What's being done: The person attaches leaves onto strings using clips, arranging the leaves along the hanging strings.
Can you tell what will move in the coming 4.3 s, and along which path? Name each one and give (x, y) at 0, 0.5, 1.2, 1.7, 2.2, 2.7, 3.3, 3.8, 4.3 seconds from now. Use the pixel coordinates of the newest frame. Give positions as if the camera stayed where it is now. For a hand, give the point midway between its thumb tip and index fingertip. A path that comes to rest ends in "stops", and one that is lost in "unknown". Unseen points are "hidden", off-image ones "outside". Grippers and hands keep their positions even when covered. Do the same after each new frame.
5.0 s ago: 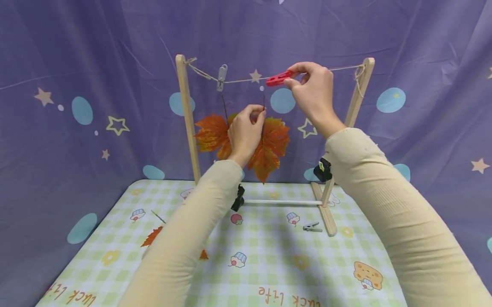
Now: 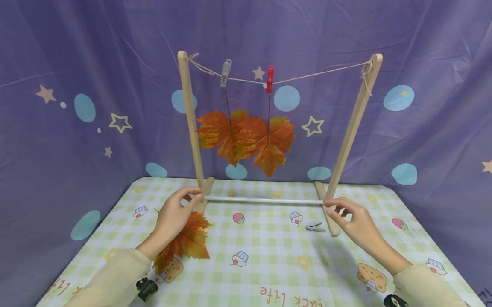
orange maple leaf: (184, 240) (184, 240) (184, 240) (179, 237) (178, 236) (176, 239) (166, 244) (162, 244) (160, 244)
left hand: (197, 193) (184, 198) (165, 206) (157, 213) (158, 219) (158, 222) (157, 222) stops
right hand: (320, 207) (316, 218) (313, 224) (313, 224) (314, 225) stops

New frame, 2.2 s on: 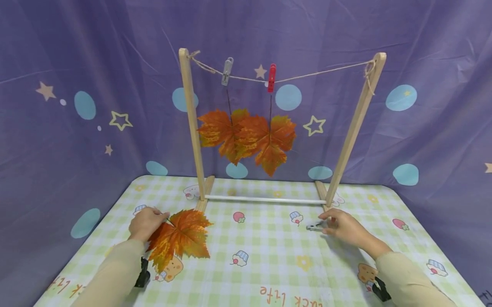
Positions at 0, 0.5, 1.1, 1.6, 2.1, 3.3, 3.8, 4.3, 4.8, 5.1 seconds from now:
orange maple leaf: (179, 235) (178, 238) (169, 243) (166, 244) (163, 245) (166, 239) (182, 234) (202, 235) (228, 226) (244, 225)
left hand: (159, 218) (158, 221) (157, 221) (155, 221) (153, 220) (153, 196) (171, 192) (194, 195) (224, 188) (241, 188)

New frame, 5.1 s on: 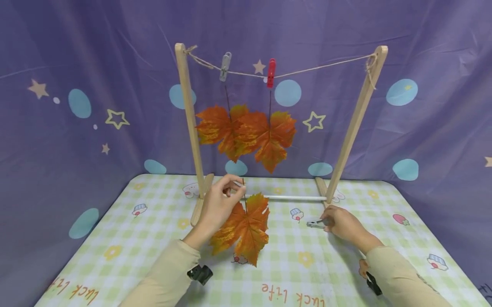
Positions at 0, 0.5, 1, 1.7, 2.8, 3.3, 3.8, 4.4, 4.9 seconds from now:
orange maple leaf: (246, 226) (266, 227) (282, 224) (294, 202) (302, 171) (307, 160) (306, 150) (307, 146) (305, 144)
left hand: (241, 186) (264, 189) (283, 184) (301, 164) (311, 134) (318, 121) (320, 111) (319, 107) (318, 107)
right hand: (316, 225) (317, 226) (316, 225) (317, 225) (317, 225) (316, 224) (317, 225) (315, 225) (315, 214)

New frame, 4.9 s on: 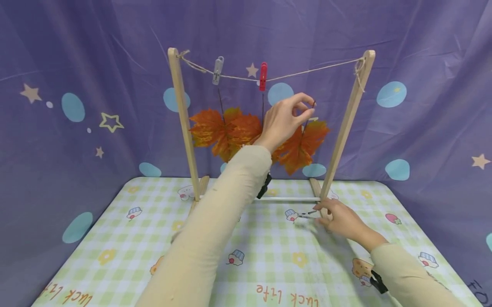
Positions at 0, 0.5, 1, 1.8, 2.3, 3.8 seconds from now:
gray clothespin: (309, 215) (318, 198) (325, 184) (332, 151) (333, 136) (321, 74)
left hand: (309, 109) (311, 109) (310, 111) (308, 113) (306, 108) (299, 101)
right hand: (309, 214) (318, 199) (325, 185) (335, 153) (338, 137) (328, 67)

